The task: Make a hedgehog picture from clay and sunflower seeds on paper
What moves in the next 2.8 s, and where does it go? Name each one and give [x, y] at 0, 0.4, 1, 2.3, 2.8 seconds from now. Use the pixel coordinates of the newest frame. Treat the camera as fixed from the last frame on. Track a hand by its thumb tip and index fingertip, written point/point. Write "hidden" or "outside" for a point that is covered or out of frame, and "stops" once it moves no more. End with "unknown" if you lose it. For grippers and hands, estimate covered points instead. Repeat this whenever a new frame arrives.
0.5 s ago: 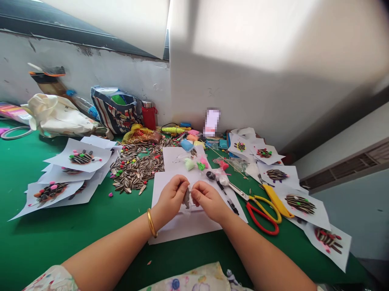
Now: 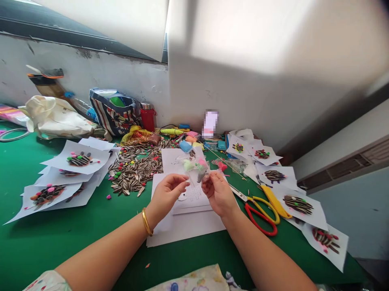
gray clay lump: [202, 175] [196, 179] [199, 181] [196, 186] [195, 192]
small clear plastic bag: [198, 171] [196, 175] [196, 181] [194, 185] [193, 190]
left hand: [187, 182]/[185, 183] [188, 182]/[181, 181] [187, 184]/[183, 183] [187, 187]/[188, 188] [188, 190]/[191, 191]
right hand: [210, 172]/[209, 178] [203, 180]/[201, 172] [197, 184]/[197, 179] [199, 181]/[190, 186] [196, 185]/[186, 181]

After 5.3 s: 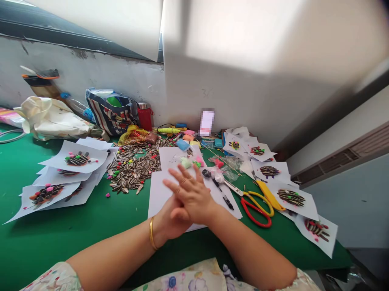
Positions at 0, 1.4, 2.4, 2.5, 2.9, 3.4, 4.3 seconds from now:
left hand: [194, 186]/[209, 180] [187, 186]/[191, 181] [189, 186]/[190, 180] [189, 185]/[189, 183] [190, 187]/[190, 184] stops
right hand: [169, 212]/[168, 178] [188, 188]/[187, 187] [189, 189]/[187, 192] [188, 191]/[187, 188] [189, 189]/[187, 194] [189, 190]/[187, 195] [189, 192]/[191, 198]

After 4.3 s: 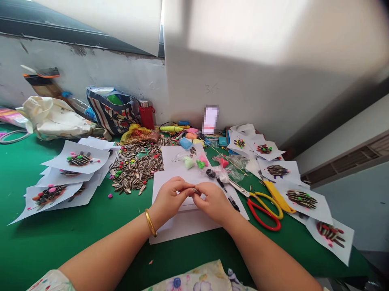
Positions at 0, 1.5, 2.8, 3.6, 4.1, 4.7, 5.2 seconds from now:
left hand: [193, 189]/[196, 187] [193, 188]/[195, 183] [192, 187]/[196, 187] [193, 187]/[193, 187] [190, 188]/[195, 179] [193, 189]/[194, 183] [192, 187]/[192, 187]
right hand: [193, 193]/[195, 200] [195, 191]/[196, 196] [191, 193]/[190, 193] [192, 193]/[193, 197] [197, 192]/[199, 198] [198, 190]/[197, 195] [195, 192]/[194, 196]

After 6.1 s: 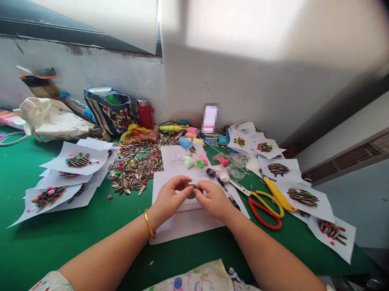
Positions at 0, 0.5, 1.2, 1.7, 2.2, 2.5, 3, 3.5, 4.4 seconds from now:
right hand: [194, 191]/[194, 197] [197, 185]/[193, 190] [196, 189]/[196, 197] [194, 189]/[192, 192] [196, 188]/[194, 190] [194, 187]/[193, 190] [195, 186]/[195, 186] [198, 184]/[194, 190] [196, 187]/[195, 181]

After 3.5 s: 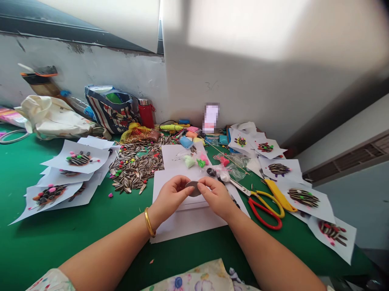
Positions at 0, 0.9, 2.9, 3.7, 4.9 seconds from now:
gray clay lump: [194, 188] [192, 185] [189, 182] [193, 189] [196, 185]
right hand: [199, 184]/[195, 189] [197, 186]/[196, 180] [239, 207]/[226, 206] [197, 186]/[197, 187] [195, 187]/[196, 187]

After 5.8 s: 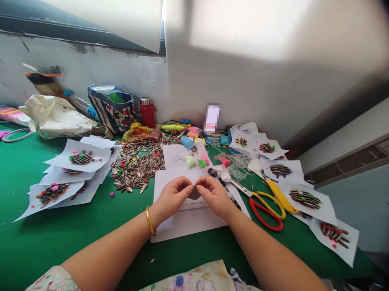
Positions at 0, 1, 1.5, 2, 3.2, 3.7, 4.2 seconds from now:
gray clay lump: [194, 192] [197, 185] [194, 190] [195, 189] [192, 188] [193, 187] [194, 191]
left hand: [196, 187]/[193, 190] [195, 185]/[192, 184] [193, 185]/[191, 186] [195, 187]/[193, 184] [194, 185]/[192, 180] [195, 187]/[192, 180] [196, 186]/[192, 185]
right hand: [197, 187]/[197, 187] [195, 187]/[197, 185] [194, 193]/[195, 191] [195, 191]/[195, 192] [196, 191]/[195, 183] [195, 187]/[196, 183] [198, 187]/[195, 178]

